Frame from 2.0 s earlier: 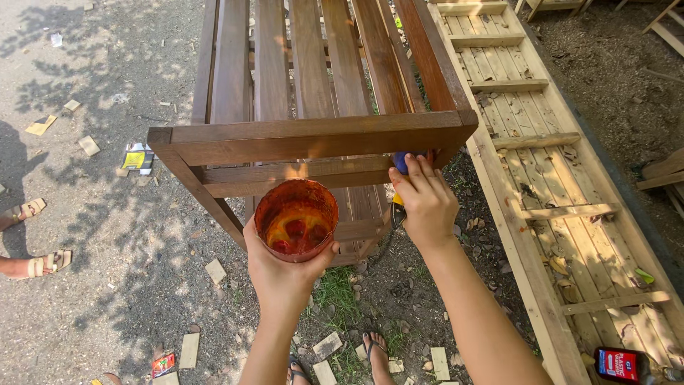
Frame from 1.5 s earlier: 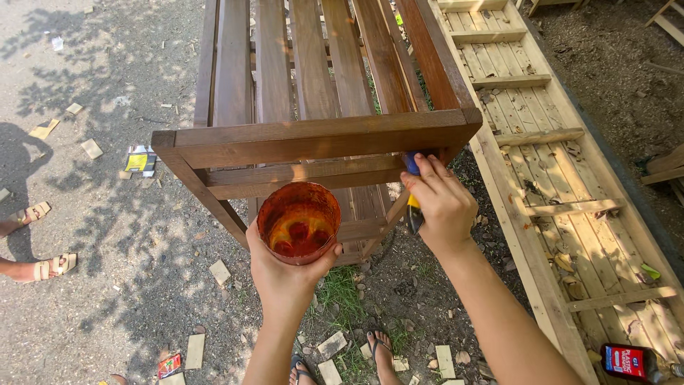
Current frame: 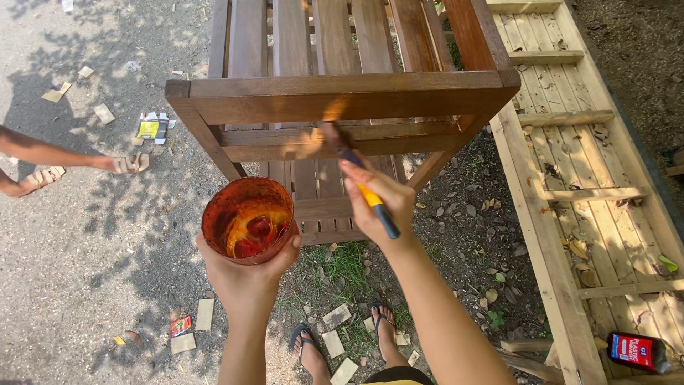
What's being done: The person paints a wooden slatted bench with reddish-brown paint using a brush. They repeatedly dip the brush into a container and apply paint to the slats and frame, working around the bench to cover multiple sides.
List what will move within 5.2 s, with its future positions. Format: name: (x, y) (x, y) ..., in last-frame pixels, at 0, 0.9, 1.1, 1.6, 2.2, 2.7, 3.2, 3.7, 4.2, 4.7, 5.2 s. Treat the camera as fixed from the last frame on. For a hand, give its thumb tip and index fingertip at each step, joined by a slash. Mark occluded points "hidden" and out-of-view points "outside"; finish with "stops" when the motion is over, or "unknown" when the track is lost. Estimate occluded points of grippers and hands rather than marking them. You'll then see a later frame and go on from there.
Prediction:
red plastic paint cup: (248, 220) (210, 234) (194, 248) (161, 250) (163, 208) (161, 226) (200, 226) (213, 230) (216, 233) (224, 232) (214, 234)
paintbrush with yellow and blue handle: (358, 174) (364, 184) (258, 187) (248, 198) (269, 165) (274, 177) (309, 175) (356, 177) (349, 184) (334, 183) (268, 183)
left hand: (298, 237)/(229, 213) (255, 243)/(188, 227) (242, 258)/(170, 243) (210, 260)/(128, 243) (208, 233)/(127, 200) (204, 245)/(134, 214) (244, 242)/(178, 217) (260, 241)/(192, 226) (265, 239)/(197, 229) (272, 239)/(206, 228) (259, 250)/(195, 228)
right hand: (352, 182)/(349, 169) (358, 187)/(356, 179) (250, 194)/(244, 187) (244, 200)/(230, 193) (266, 178)/(261, 169) (273, 185)/(264, 180) (306, 185)/(298, 178) (355, 184)/(339, 183) (348, 192)/(334, 191) (335, 187)/(322, 187) (279, 188)/(261, 187)

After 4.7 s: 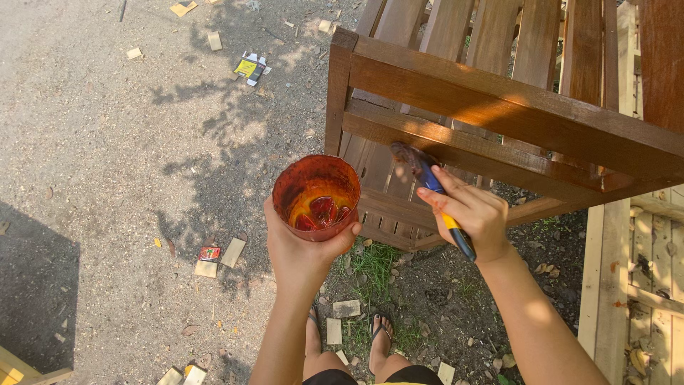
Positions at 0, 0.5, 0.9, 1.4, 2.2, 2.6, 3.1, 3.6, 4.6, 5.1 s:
red plastic paint cup: (316, 197) (307, 195) (357, 204) (411, 228) (481, 299) outside outside outside (419, 247) (372, 212)
paintbrush with yellow and blue handle: (434, 190) (371, 165) (534, 219) (577, 277) (538, 309) outside outside outside (507, 297) (520, 278)
left hand: (360, 223)/(300, 186) (345, 229)/(291, 181) (385, 244)/(341, 183) (421, 274)/(391, 191) (481, 348)/(474, 262) outside/(546, 372) outside outside/(523, 377) (407, 290)/(403, 206) (374, 255)/(355, 179)
right hand: (432, 195)/(420, 190) (377, 174)/(363, 167) (525, 219)/(528, 218) (553, 264)/(571, 249) (502, 300)/(503, 290) outside outside outside (507, 296)/(531, 292) (523, 278)/(546, 269)

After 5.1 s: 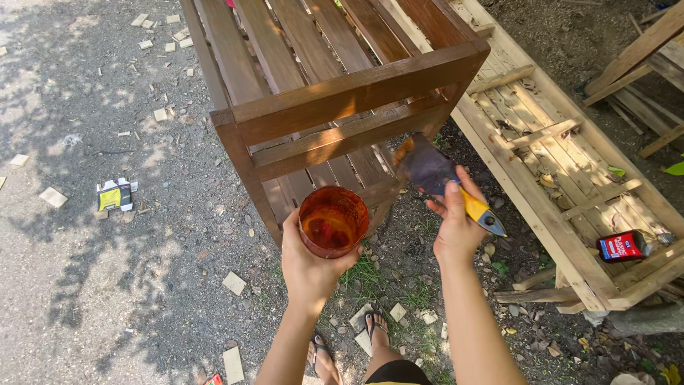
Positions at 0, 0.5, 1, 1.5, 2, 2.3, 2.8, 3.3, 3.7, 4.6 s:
red plastic paint cup: (332, 221) (331, 215) (313, 203) (327, 195) (328, 191) (333, 196) (339, 197) (343, 197) (361, 194) (348, 190)
paintbrush with yellow and blue handle: (452, 186) (425, 163) (390, 184) (474, 151) (413, 172) (464, 152) (480, 136) (473, 140) (459, 151) (463, 134)
left hand: (358, 249)/(302, 209) (361, 235)/(303, 203) (351, 224)/(293, 196) (364, 215)/(307, 186) (364, 212)/(306, 182) (369, 217)/(313, 187) (376, 219)/(316, 187) (380, 218)/(319, 188) (393, 217)/(333, 182) (382, 210)/(322, 181)
right hand: (454, 184)/(460, 169) (421, 168)/(426, 155) (382, 189)/(386, 177) (469, 150)/(478, 141) (405, 174)/(405, 164) (458, 153)/(465, 142) (474, 136)/(484, 126) (469, 143)/(480, 131) (454, 154)/(459, 145) (461, 139)/(465, 130)

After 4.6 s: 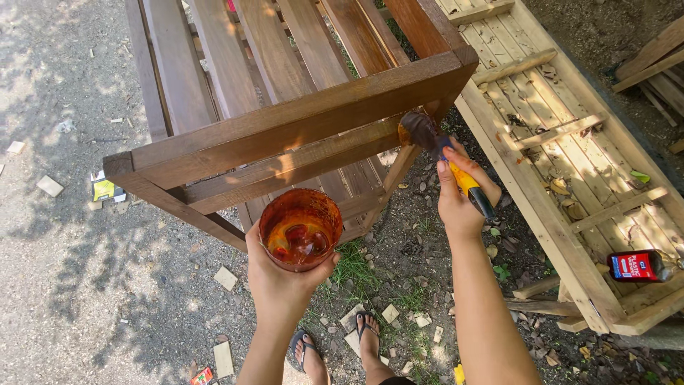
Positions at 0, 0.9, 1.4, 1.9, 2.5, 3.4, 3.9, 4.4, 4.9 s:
red plastic paint cup: (300, 229) (274, 237) (264, 242) (273, 238) (199, 264) (201, 266) (221, 257) (225, 257) (214, 260)
paintbrush with yellow and blue handle: (446, 156) (376, 205) (418, 182) (445, 167) (295, 232) (333, 225) (362, 207) (374, 212) (436, 190)
left hand: (338, 254)/(271, 217) (317, 259)/(248, 225) (306, 264)/(238, 230) (310, 261)/(243, 224) (248, 275)/(178, 257) (249, 282)/(180, 257) (265, 278)/(196, 250) (269, 280)/(203, 251) (260, 281)/(195, 252)
right hand: (443, 163)/(448, 152) (361, 203)/(369, 182) (401, 170)/(421, 151) (433, 155)/(453, 136) (278, 225)/(286, 199) (314, 224)/(325, 201) (348, 198)/(366, 177) (368, 198)/(385, 182) (435, 175)/(459, 166)

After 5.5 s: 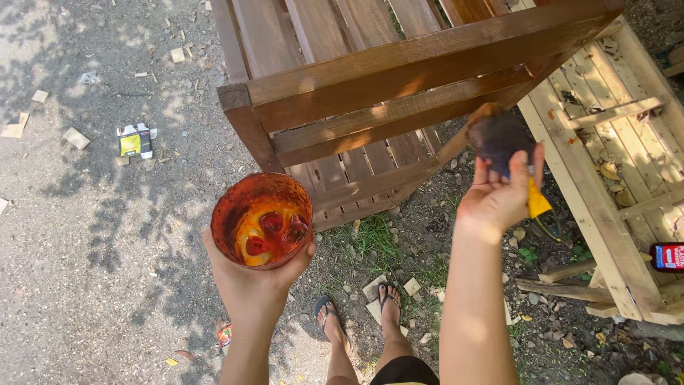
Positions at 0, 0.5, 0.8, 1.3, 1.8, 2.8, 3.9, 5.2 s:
red plastic paint cup: (262, 220) (205, 236) (213, 233) (157, 250) (177, 246) (216, 226) (467, 174) (452, 174)
paintbrush with yellow and blue handle: (516, 171) (321, 208) (435, 178) (251, 235) (311, 218) (313, 217) outside (528, 145)
left hand: (314, 243)/(244, 213) (264, 253)/(181, 228) (266, 253)/(191, 227) (219, 264)/(128, 245) (234, 264)/(154, 240) (269, 252)/(189, 212) (516, 203)/(432, 152) (496, 201)/(414, 158)
right hand: (524, 152)/(546, 141) (303, 198)/(320, 172) (419, 166)/(448, 145) (233, 230)/(227, 209) (294, 210)/(289, 190) (296, 198)/(294, 177) (669, 78)/outside (515, 134)/(532, 116)

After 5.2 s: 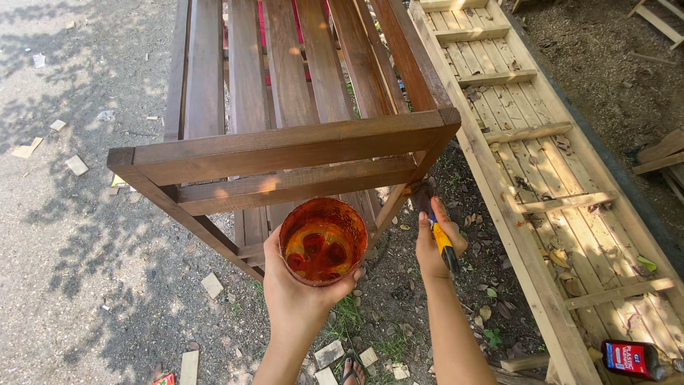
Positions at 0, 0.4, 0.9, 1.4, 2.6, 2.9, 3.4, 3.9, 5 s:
red plastic paint cup: (323, 241) (320, 230) (306, 238) (267, 230) (244, 281) (259, 287) (274, 275) (263, 269) (277, 263)
paintbrush with yellow and blue handle: (433, 222) (445, 217) (409, 226) (411, 212) (309, 254) (345, 264) (359, 288) (273, 291) (331, 282)
left hand: (359, 270)/(292, 223) (357, 260)/(292, 213) (343, 270)/(278, 225) (305, 270)/(234, 211) (262, 331)/(211, 244) (274, 342)/(230, 251) (292, 312)/(240, 242) (286, 299)/(231, 237) (298, 297)/(240, 232)
right hand: (423, 211)/(436, 197) (429, 208)/(442, 193) (394, 216)/(402, 198) (396, 198)/(412, 180) (262, 240)/(293, 186) (302, 246)/(322, 208) (318, 270)/(331, 236) (245, 291)/(254, 256) (293, 273)/(314, 255)

